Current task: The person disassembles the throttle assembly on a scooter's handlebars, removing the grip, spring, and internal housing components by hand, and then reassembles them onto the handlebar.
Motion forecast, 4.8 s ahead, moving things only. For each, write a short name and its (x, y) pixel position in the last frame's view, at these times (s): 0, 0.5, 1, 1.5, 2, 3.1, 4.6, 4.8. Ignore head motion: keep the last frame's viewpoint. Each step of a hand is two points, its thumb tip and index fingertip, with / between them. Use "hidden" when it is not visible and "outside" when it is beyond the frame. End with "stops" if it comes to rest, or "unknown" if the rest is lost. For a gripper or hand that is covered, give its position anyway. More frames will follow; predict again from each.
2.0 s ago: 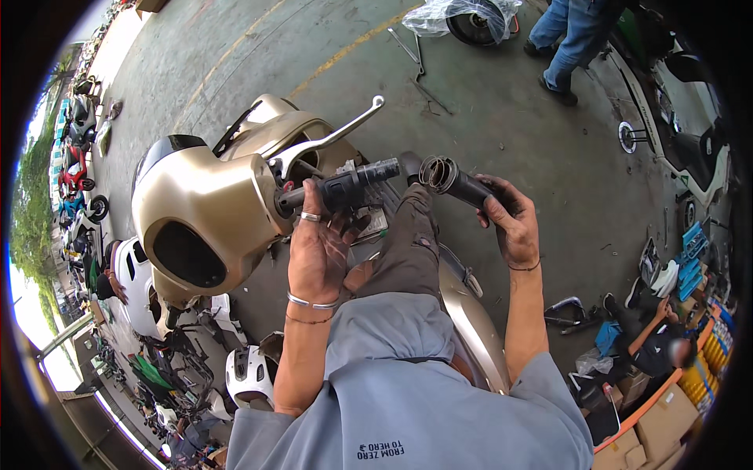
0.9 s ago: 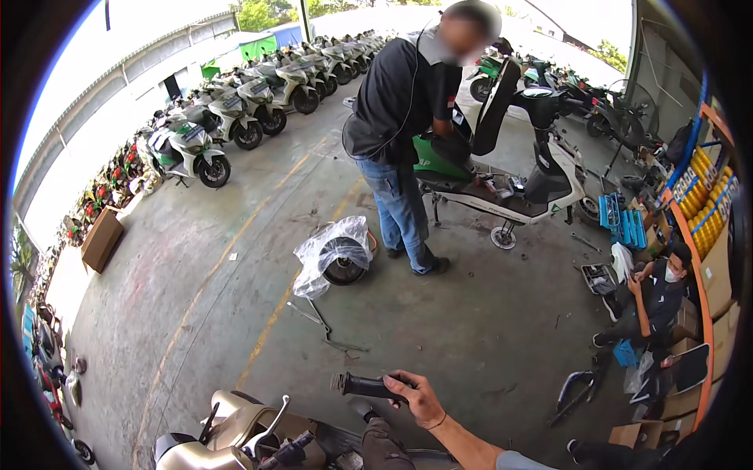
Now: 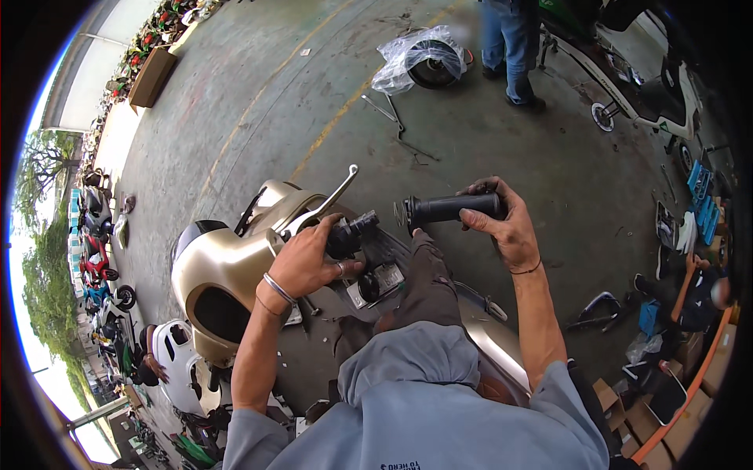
black throttle grip: (454, 209) (424, 212) (409, 213) (405, 215) (401, 219) stops
metal coil spring: (401, 213) (372, 221) (360, 227) (356, 221) (353, 220) (353, 232) stops
black throttle housing with inner sleeve: (349, 235) (343, 259) (336, 267) (330, 267) (326, 269) (340, 260) (332, 264) (336, 265)
left hand: (359, 268)/(337, 217) (353, 289)/(333, 240) (352, 296)/(333, 241) (349, 296)/(331, 241) (348, 297)/(328, 245) (353, 289)/(335, 237) stops
right hand: (465, 211)/(471, 193) (435, 216)/(439, 197) (422, 224)/(423, 197) (416, 237)/(415, 201) (415, 239)/(411, 208) (416, 229)/(410, 206) (414, 236)/(407, 206) (414, 240)/(409, 208)

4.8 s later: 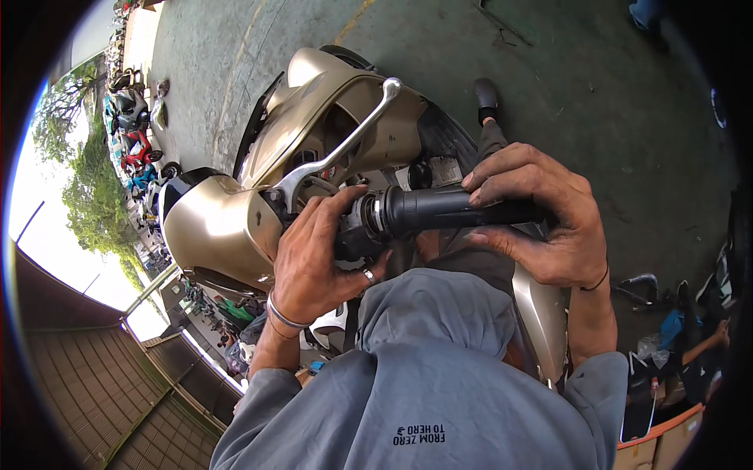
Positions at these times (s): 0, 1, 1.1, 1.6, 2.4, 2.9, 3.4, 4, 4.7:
black throttle grip: (459, 208) (465, 214) (462, 213) (446, 224) (452, 223) (459, 216) (457, 219) (450, 230) (448, 234)
metal coil spring: (375, 215) (395, 221) (393, 219) (372, 221) (378, 223) (383, 222) (380, 223) (378, 227) (380, 231)
black throttle housing with inner sleeve: (356, 230) (382, 238) (380, 238) (353, 247) (358, 249) (363, 247) (362, 247) (357, 251) (358, 253)
left hand: (377, 254)/(359, 184) (409, 257)/(381, 194) (406, 258)/(383, 195) (396, 266)/(372, 199) (394, 269)/(371, 197) (395, 268)/(375, 198) (396, 269)/(374, 198) (397, 276)/(376, 207) (397, 273)/(374, 206)
right hand: (474, 246)/(482, 201) (481, 245)/(447, 190) (477, 242)/(443, 189) (466, 254)/(431, 202) (476, 253)/(436, 199) (477, 251)/(439, 200) (470, 248)/(443, 209) (469, 256)/(441, 216) (476, 262)/(432, 208)

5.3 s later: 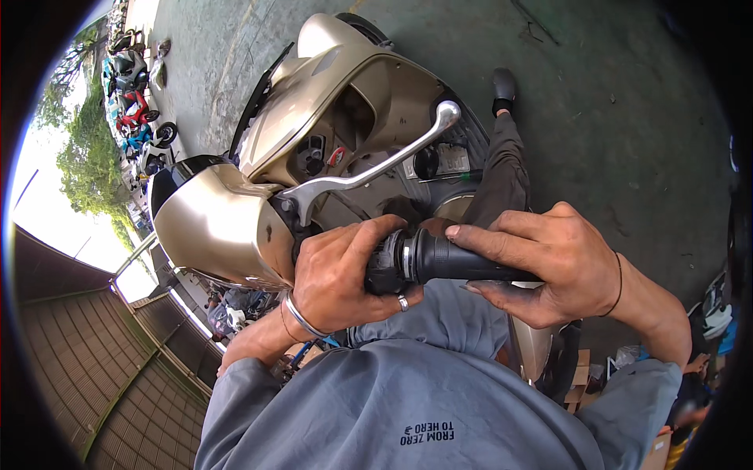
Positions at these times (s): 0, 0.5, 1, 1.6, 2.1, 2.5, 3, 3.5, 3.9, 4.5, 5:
black throttle grip: (473, 261) (479, 260) (480, 266) (486, 266) (496, 267) (499, 264) (502, 271) (496, 267) (491, 255) (560, 263) (561, 236)
metal coil spring: (407, 256) (415, 257) (415, 263) (424, 265) (442, 266) (452, 262) (456, 271) (448, 270) (432, 255) (512, 264) (546, 228)
black throttle housing with inner sleeve: (385, 264) (383, 263) (390, 270) (397, 269) (386, 265) (399, 267) (406, 267) (395, 258) (395, 257) (407, 256) (407, 257)
left hand: (408, 286)/(401, 220) (414, 308)/(396, 209) (405, 292)/(401, 228) (409, 294)/(402, 232) (377, 288)/(376, 207) (390, 271)/(398, 226) (397, 270)/(399, 246) (393, 270)/(387, 250) (384, 265)/(383, 238) (381, 265)/(381, 237) (371, 265)/(376, 233)
right hand: (491, 290)/(463, 235) (496, 288)/(463, 231) (494, 291)/(464, 237) (507, 291)/(468, 237) (506, 291)/(470, 234) (506, 291)/(474, 233) (510, 292)/(473, 235) (507, 291)/(470, 231) (496, 290)/(464, 221) (559, 292)/(536, 223) (549, 281)/(543, 214)

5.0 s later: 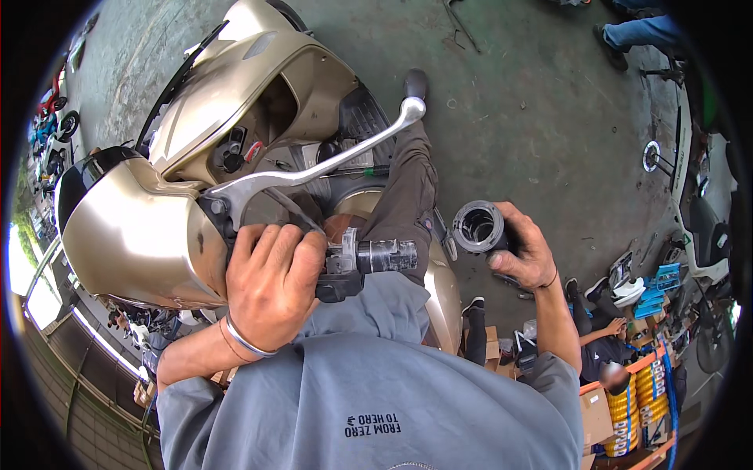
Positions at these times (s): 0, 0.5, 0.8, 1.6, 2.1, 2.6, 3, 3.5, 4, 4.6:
black throttle grip: (489, 231) (480, 257) (473, 279) (443, 267) (468, 265) (456, 259) (425, 320) (385, 322) (505, 269) (522, 289)
metal coil spring: (475, 226) (475, 255) (469, 285) (432, 269) (460, 263) (445, 249) (401, 308) (360, 322) (499, 270) (519, 297)
black throttle housing with inner sleeve: (356, 261) (351, 255) (337, 252) (333, 248) (334, 248) (326, 230) (350, 249) stops
left hand: (307, 270)/(318, 237) (316, 266)/(313, 236) (296, 268)/(302, 232) (300, 263)/(297, 228) (293, 268)/(297, 228) (283, 256)/(292, 209) (387, 356)/(398, 335) (362, 341)/(357, 322) (480, 289)/(502, 279) (499, 297)/(537, 273)
right hand: (482, 271)/(471, 213) (461, 292)/(464, 226) (451, 301)/(456, 259) (437, 299)/(435, 244) (470, 302)/(446, 246) (468, 289)/(433, 246) (413, 346)/(415, 290) (381, 324)/(389, 317) (487, 283)/(518, 261) (514, 287)/(532, 273)

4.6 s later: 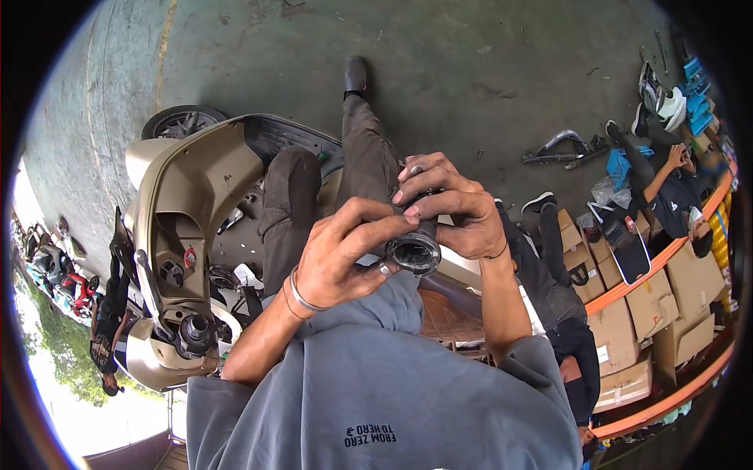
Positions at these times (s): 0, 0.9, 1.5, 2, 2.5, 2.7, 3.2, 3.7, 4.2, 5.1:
black throttle grip: (413, 241) (391, 226) (471, 178) (567, 2) (620, 36) (644, 82) (499, 15) (479, 37) (465, 94) (327, 323)
metal coil spring: (413, 254) (401, 226) (494, 185) (590, 162) (631, 154) (639, 152) (506, 69) (511, 52) outside (202, 242)
left hand: (394, 263)/(406, 219) (380, 249)/(388, 204) (442, 178)/(500, 130) (553, 25)/(566, 6) (617, 58)/(621, 55) (638, 97)/(643, 87) (508, 40)/(492, 15) (497, 52)/(467, 30) (534, 92)/(445, 34) (290, 334)/(280, 310)
right hand: (414, 238)/(409, 217) (415, 255)/(404, 236) (462, 238)/(489, 171) (557, 37)/(556, 16) (616, 63)/(606, 61) (643, 146)/(637, 144) (508, 63)/(509, 68) (501, 46)/(507, 49) outside (216, 274)/(201, 234)

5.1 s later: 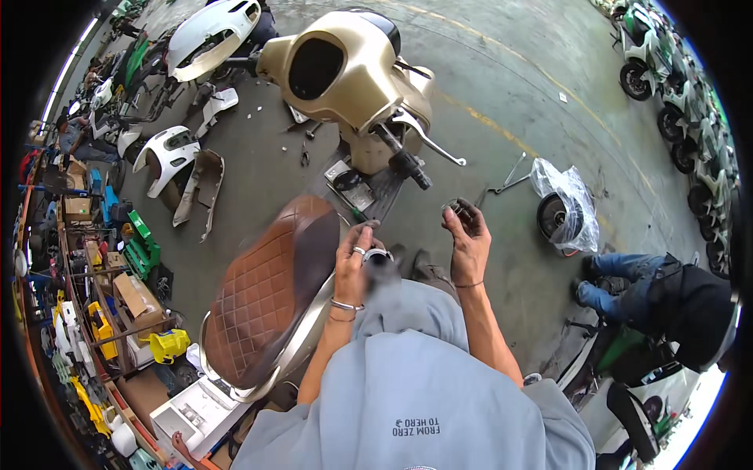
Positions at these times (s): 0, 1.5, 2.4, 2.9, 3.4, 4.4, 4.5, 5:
black throttle grip: (375, 261) (390, 210) (449, 235) (419, 199) (417, 195) (423, 197) (439, 203) (445, 208)
metal coil spring: (460, 213) hidden hidden hidden hidden hidden (462, 236) (453, 252)
black throttle housing with inner sleeve: (407, 166) (407, 166) (400, 144) (388, 161) (396, 155) stops
left hand: (367, 229)/(379, 224) (395, 161)/(398, 172) (381, 139)/(384, 141) (365, 148)/(379, 147) (413, 178)/(417, 178) (416, 176)/(424, 177) (427, 183)/(433, 183) (441, 191)/(441, 193)
right hand: (444, 212)/(450, 201) (371, 234)/(378, 214) (449, 249)/(455, 236) (446, 192)/(431, 208) (443, 200)/(429, 207) (451, 209)/(442, 210) (450, 221)/(457, 211) (461, 225)/(463, 217)

